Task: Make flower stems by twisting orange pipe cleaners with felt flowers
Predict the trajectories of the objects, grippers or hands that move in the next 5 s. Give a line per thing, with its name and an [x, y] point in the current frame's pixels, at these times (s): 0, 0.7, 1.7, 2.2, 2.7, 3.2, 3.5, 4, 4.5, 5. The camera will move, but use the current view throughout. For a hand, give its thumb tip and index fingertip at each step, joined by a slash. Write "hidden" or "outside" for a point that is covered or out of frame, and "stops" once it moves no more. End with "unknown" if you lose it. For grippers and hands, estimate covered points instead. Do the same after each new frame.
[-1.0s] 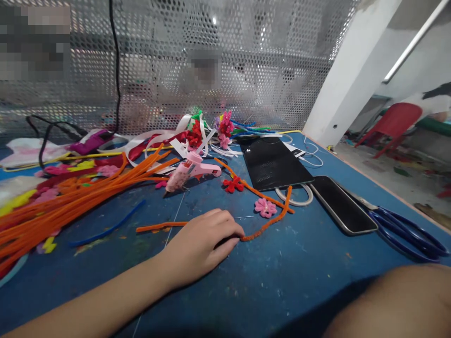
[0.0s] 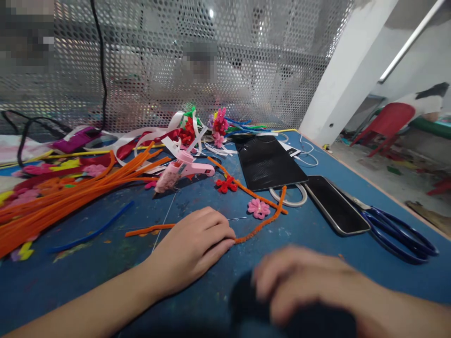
twisted orange pipe cleaner: [264, 224] [254, 230] stops
pink flower: [259, 208] [259, 208] [267, 200] [268, 197] [264, 203] [260, 204] [260, 205] [260, 204] [256, 208] [255, 201]
left hand: [229, 240]/[237, 242] [260, 211]/[255, 212] [256, 205]/[252, 204] [255, 208]/[255, 205] [253, 209]/[253, 208] [249, 208]/[253, 206] [252, 208]/[254, 209] [254, 198]/[255, 203] [254, 200]/[255, 203] [251, 193]/[248, 193]

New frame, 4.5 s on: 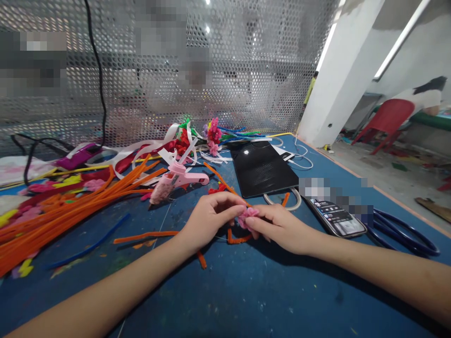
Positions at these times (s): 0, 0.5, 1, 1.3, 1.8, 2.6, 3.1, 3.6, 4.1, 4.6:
twisted orange pipe cleaner: [245, 239] [245, 239] [245, 239] [245, 239] [270, 245] [262, 247] [255, 223] [252, 231] [252, 225] [252, 225]
pink flower: [248, 216] [246, 208] [246, 208] [244, 209] [238, 199] [241, 203] stops
left hand: [245, 208]/[247, 210] [241, 201]/[239, 201] [249, 217]/[247, 202] [249, 214]/[247, 205] [242, 201]/[241, 195] [238, 203]/[241, 201] [258, 228]/[253, 220] [260, 242]/[250, 235] [247, 227]/[246, 230] [247, 225]/[245, 230]
right hand: [247, 220]/[254, 237] [247, 216]/[247, 216] [248, 216]/[254, 225] [248, 216]/[255, 225] [256, 202]/[255, 214] [259, 245]/[257, 251] [261, 219]/[251, 218] [262, 227]/[250, 223] [257, 230]/[251, 232] [256, 227]/[255, 236]

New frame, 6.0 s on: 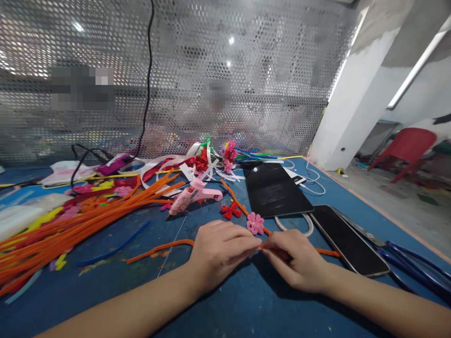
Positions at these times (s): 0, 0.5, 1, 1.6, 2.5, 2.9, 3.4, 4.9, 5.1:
twisted orange pipe cleaner: [264, 247] [262, 242] [259, 245] [257, 240] [261, 245] [319, 234] [325, 245] [257, 246] [258, 244]
left hand: [256, 247]/[262, 245] [259, 244]/[254, 246] [258, 248]/[254, 247] [256, 239]/[252, 243] [252, 242]/[257, 245] [256, 244]/[254, 256] [252, 257]/[255, 253] [256, 244]/[251, 253] [255, 243]/[251, 252]
right hand: [268, 251]/[265, 257] [267, 247]/[265, 253] [267, 250]/[263, 253] [260, 247]/[261, 252] [268, 256]/[273, 269] [267, 251]/[261, 252] [261, 258]/[269, 268] [266, 250]/[264, 257] [266, 250]/[262, 253]

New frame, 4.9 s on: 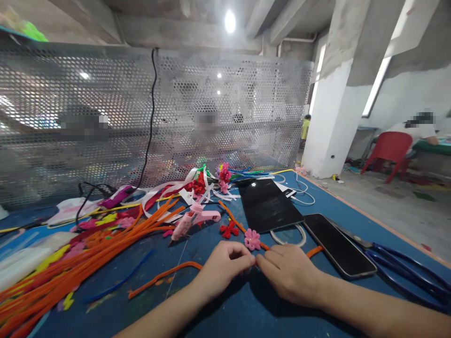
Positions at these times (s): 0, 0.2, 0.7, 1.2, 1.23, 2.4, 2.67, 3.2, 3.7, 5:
twisted orange pipe cleaner: [256, 262] [257, 260] [255, 256] [252, 250] [253, 251] [256, 256] [258, 259] [261, 285] [257, 259] [261, 261]
orange pipe cleaner: [173, 270] [173, 270] [182, 271] [213, 313] [216, 316] hidden hidden hidden hidden hidden
left hand: [255, 259]/[251, 269] [254, 259]/[251, 268] [215, 283]/[216, 272] [248, 246]/[246, 249] [249, 248]/[248, 251] [253, 257]/[251, 267] [254, 262]/[253, 272] [244, 298]/[261, 296] [252, 256]/[245, 273] [255, 266]/[261, 269]
right hand: [265, 265]/[265, 272] [264, 264]/[262, 268] [259, 260]/[259, 264] [257, 257]/[252, 267] [256, 258]/[252, 268] [254, 267]/[261, 275] [262, 266]/[270, 277] [257, 302]/[256, 292] [262, 262]/[256, 270] [259, 268]/[261, 288]

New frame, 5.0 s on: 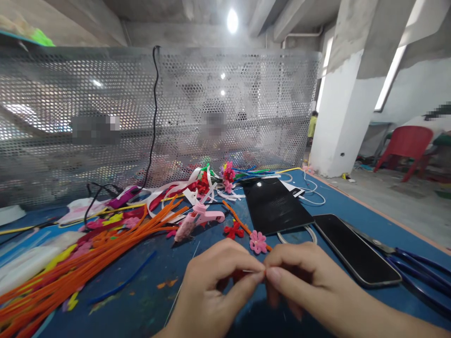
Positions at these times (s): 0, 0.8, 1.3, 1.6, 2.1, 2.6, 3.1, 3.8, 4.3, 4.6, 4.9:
twisted orange pipe cleaner: [267, 268] [268, 264] [272, 273] [276, 279] [270, 258] [264, 287] [268, 287] [268, 294] [268, 262] [274, 279] [273, 268]
orange pipe cleaner: hidden [168, 286] [238, 273] [268, 267] [177, 277] [218, 278] [261, 280] [245, 324] outside [161, 303] [265, 267]
left hand: [260, 273]/[267, 277] [250, 285]/[265, 273] [260, 289]/[274, 280] [266, 267]/[273, 280] [258, 273]/[263, 267] [261, 279]/[261, 285] [260, 277]/[269, 275] [270, 301]/[262, 303] [267, 271]/[267, 278] [259, 289]/[268, 281] [263, 276]/[271, 275]
right hand: [265, 276]/[268, 298] [277, 270]/[279, 287] [281, 281]/[289, 296] [286, 284]/[290, 301] [279, 268]/[275, 267] [274, 293]/[276, 304] [281, 292]/[271, 300] [275, 302]/[273, 318] [276, 270]/[273, 284] [275, 284]/[280, 295] [282, 277]/[275, 285]

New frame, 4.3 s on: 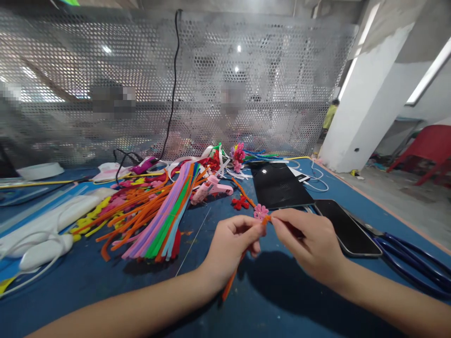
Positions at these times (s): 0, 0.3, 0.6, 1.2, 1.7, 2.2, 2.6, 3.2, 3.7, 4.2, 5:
twisted orange pipe cleaner: [268, 219] [271, 233] [272, 222] [278, 220] [277, 221] [276, 234] [271, 236] [273, 234] [276, 216] [279, 215] [271, 220]
orange pipe cleaner: [233, 277] [186, 233] [266, 223] [269, 221] [267, 220] [268, 227] [265, 226] [267, 225] [268, 220] [267, 216] [264, 232]
left hand: [267, 226]/[265, 233] [259, 234]/[267, 232] [263, 228]/[270, 229] [266, 228]/[271, 229] [265, 224]/[268, 230] [266, 226]/[269, 232] [260, 222]/[266, 224] [259, 224]/[266, 220] [258, 229]/[264, 222] [265, 223]/[269, 228] [263, 244]/[268, 249]
right hand: [275, 224]/[271, 235] [272, 235]/[274, 244] [279, 227]/[273, 234] [282, 223]/[277, 229] [282, 223]/[278, 232] [281, 231]/[278, 241] [280, 235]/[278, 245] [283, 234]/[280, 242] [284, 220]/[281, 229] [286, 216]/[282, 225] [277, 224]/[277, 225]

